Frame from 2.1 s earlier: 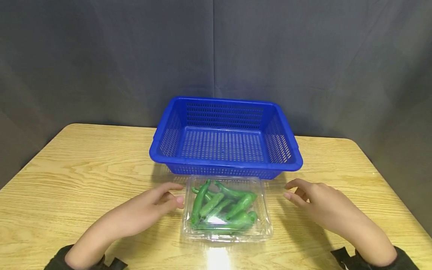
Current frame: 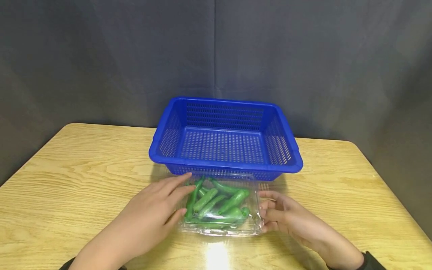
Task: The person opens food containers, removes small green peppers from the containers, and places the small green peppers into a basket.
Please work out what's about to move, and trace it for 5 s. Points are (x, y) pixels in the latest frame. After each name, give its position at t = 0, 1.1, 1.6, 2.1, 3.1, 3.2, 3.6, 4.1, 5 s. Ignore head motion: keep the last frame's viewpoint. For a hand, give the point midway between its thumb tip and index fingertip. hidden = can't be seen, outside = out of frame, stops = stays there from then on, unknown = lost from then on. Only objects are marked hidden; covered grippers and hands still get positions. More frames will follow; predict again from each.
left hand: (195, 196) (198, 213) (201, 218) (206, 217) (207, 211) (207, 211) (198, 206) stops

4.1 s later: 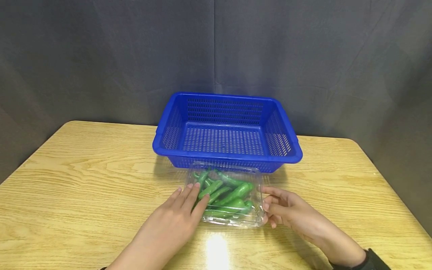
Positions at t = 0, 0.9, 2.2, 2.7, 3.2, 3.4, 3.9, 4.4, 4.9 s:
left hand: (203, 198) (200, 200) (202, 198) (204, 199) (210, 204) (216, 205) (225, 205) (241, 208) (250, 209)

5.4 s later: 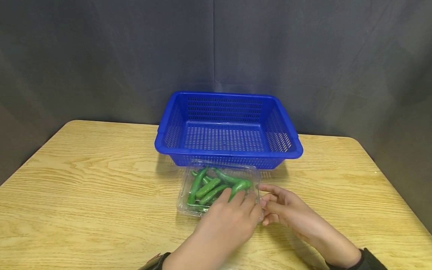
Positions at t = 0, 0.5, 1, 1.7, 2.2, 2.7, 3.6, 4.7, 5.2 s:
left hand: (254, 205) (258, 205) (254, 201) (255, 203) (255, 203) (255, 203) (254, 203) (255, 202) (253, 191)

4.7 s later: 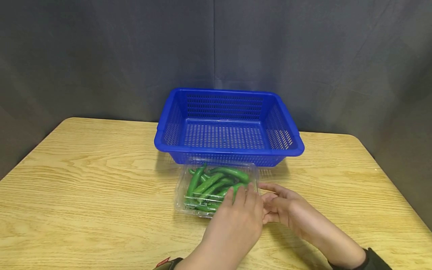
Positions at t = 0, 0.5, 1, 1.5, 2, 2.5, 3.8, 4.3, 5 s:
clear plastic clamshell container: (218, 188) (218, 188) (225, 193) (226, 196) (227, 201) (227, 206) (223, 216) (225, 214) (217, 215)
left hand: (256, 200) (254, 190) (238, 178) (226, 170) (216, 166) (220, 169) (200, 174) (204, 169) (177, 173)
right hand: (260, 188) (257, 191) (260, 189) (260, 190) (263, 190) (267, 185) (266, 180) (269, 180) (266, 188)

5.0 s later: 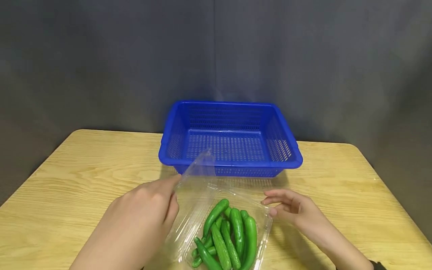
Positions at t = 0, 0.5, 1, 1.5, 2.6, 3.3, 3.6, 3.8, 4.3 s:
clear plastic clamshell container: (218, 224) (214, 223) (211, 224) (212, 224) (209, 220) (211, 219) stops
left hand: (180, 185) (165, 187) (156, 194) (154, 214) (157, 215) (172, 213) (183, 214) (189, 214) (202, 214)
right hand: (266, 197) (271, 200) (272, 200) (267, 202) (257, 189) (261, 185) (268, 180) (266, 184) (259, 193)

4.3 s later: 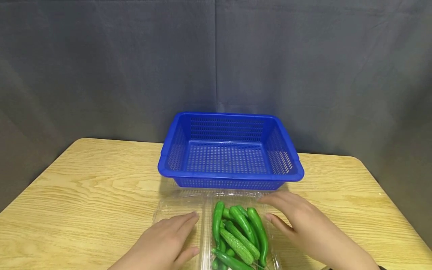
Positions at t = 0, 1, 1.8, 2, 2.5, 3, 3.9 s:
small green pepper: (261, 233) (261, 233) (260, 231) (260, 230) (259, 227) (255, 213) (258, 202)
left hand: (201, 226) (213, 245) (215, 241) stops
right hand: (260, 205) (248, 212) (247, 213) (248, 210) (246, 210) (245, 201) (253, 193)

